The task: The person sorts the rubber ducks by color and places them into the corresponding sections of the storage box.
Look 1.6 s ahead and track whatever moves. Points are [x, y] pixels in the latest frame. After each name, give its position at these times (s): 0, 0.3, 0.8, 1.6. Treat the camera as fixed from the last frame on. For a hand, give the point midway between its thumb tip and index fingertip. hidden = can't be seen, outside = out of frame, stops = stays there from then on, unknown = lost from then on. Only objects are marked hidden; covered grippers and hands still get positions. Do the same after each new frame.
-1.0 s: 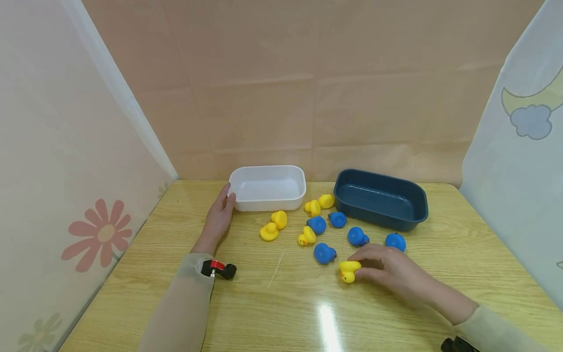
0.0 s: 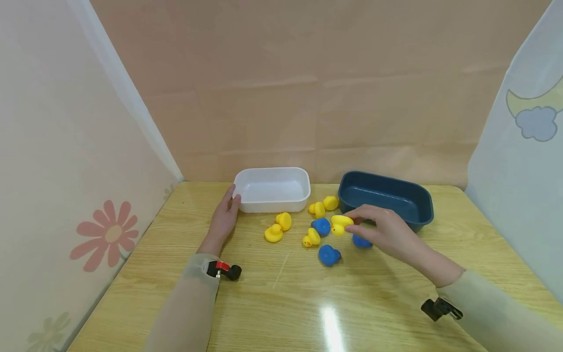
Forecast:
yellow rubber duck: [341, 225] [331, 207] [311, 196] [292, 185]
right hand: [350, 227] [341, 212] [320, 197] [299, 188]

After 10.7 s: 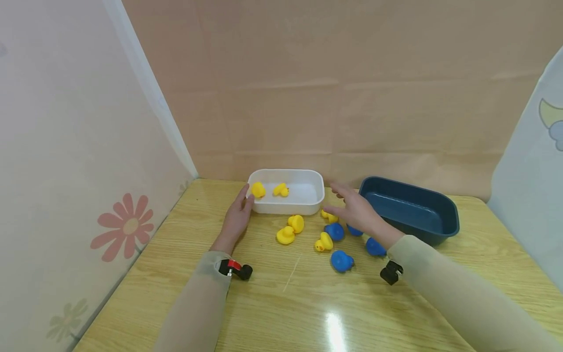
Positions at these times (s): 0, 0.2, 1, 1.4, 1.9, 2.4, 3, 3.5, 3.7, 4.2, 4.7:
yellow rubber duck: [329, 215] [329, 215] [329, 211] [329, 212] [328, 213] [329, 210] [331, 206] [331, 197] [328, 195] [322, 190] [315, 185]
right hand: [332, 196] [333, 202] [334, 209] [334, 211] [334, 212] [334, 211] [336, 207] [336, 200] [332, 198] [326, 191] [319, 187]

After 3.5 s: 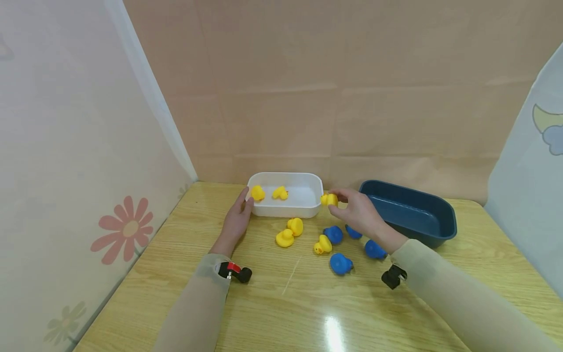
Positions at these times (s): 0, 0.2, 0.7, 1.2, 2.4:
yellow rubber duck: [330, 199] [328, 197] [321, 193] [314, 187] [303, 191]
right hand: [334, 202] [331, 200] [325, 194] [318, 189] [310, 181]

